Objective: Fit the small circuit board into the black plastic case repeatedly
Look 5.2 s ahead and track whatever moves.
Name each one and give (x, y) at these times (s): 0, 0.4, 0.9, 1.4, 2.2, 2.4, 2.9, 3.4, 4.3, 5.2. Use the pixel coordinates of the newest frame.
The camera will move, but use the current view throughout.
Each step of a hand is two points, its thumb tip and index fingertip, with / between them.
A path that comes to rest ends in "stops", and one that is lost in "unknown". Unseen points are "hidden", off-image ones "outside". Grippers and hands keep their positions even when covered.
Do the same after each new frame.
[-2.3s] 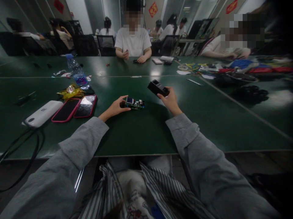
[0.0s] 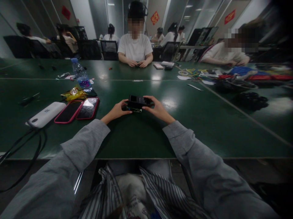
black plastic case cover: (141, 102) (139, 104) (139, 104) (140, 104) (138, 107) (137, 107) (137, 106) (143, 99) (160, 98) (154, 95)
right hand: (143, 108)/(143, 97) (143, 109)/(142, 99) (143, 109)/(142, 99) (143, 110)/(142, 100) (141, 113)/(140, 103) (141, 113)/(140, 103) (141, 113)/(140, 103) (145, 106)/(146, 96) (162, 101)/(165, 95) (156, 100)/(159, 93)

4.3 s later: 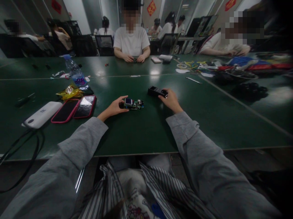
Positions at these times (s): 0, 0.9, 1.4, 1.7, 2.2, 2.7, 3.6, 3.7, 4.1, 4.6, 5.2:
black plastic case cover: (157, 92) (151, 90) (137, 98) (137, 101) (136, 103) (136, 103) (136, 103) (135, 103) (140, 96) (160, 90) (161, 92)
right hand: (160, 96)/(163, 89) (154, 95)/(156, 87) (141, 104)/(141, 93) (140, 107)/(139, 94) (140, 107)/(139, 98) (141, 107)/(139, 98) (140, 108)/(139, 98) (140, 108)/(139, 98) (143, 102)/(143, 92) (161, 94)/(165, 87) (162, 96)/(168, 90)

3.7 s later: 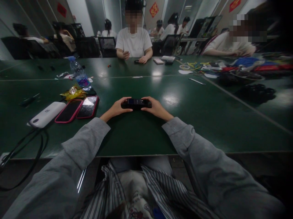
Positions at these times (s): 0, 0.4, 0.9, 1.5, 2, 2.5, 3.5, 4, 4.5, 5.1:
black plastic case cover: (138, 104) (142, 97) (163, 91) (163, 93) (162, 93) (142, 99) (139, 101) (139, 104) stops
right hand: (142, 109)/(141, 99) (145, 103)/(146, 93) (163, 95)/(168, 88) (165, 97)/(171, 91) (163, 97)/(168, 91) (145, 104)/(146, 94) (143, 106)/(142, 96) (142, 109)/(143, 96) (143, 108)/(141, 99) (142, 109)/(142, 99)

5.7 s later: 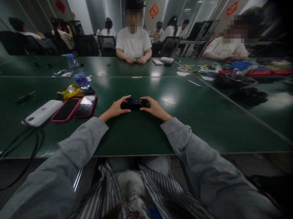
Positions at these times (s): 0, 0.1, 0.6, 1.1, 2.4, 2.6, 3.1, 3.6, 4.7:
black plastic case cover: (137, 104) (137, 104) (137, 104) (151, 90) (160, 94) (149, 92) (140, 99) (138, 101) (136, 104)
right hand: (141, 109)/(140, 99) (141, 109)/(140, 98) (141, 109)/(141, 99) (152, 96)/(156, 88) (161, 98)/(166, 92) (151, 98)/(155, 89) (142, 105)/(143, 95) (141, 107)/(141, 97) (139, 110)/(139, 98)

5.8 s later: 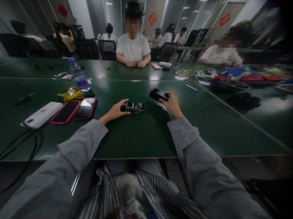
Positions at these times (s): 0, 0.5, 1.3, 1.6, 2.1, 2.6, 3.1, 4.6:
black plastic case cover: (159, 96) (156, 99) (138, 105) (137, 105) (138, 105) (136, 107) (135, 107) (159, 96)
right hand: (160, 99)/(165, 94) (157, 103)/(162, 97) (140, 109)/(139, 100) (140, 110)/(139, 100) (141, 110)/(141, 101) (140, 113)/(139, 103) (139, 113)/(139, 104) (159, 101)/(164, 95)

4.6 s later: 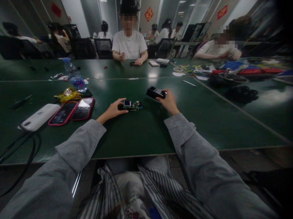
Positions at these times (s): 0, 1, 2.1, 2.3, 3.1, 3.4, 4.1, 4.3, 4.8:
black plastic case cover: (156, 94) (137, 99) (133, 107) (134, 106) (135, 105) (152, 91) (155, 97) (154, 97) (136, 102)
right hand: (157, 99)/(162, 92) (140, 106)/(142, 96) (138, 112)/(137, 102) (137, 112)/(138, 102) (138, 110)/(138, 100) (152, 96)/(157, 89) (155, 101)/(160, 94) (154, 101)/(158, 95) (139, 109)/(139, 98)

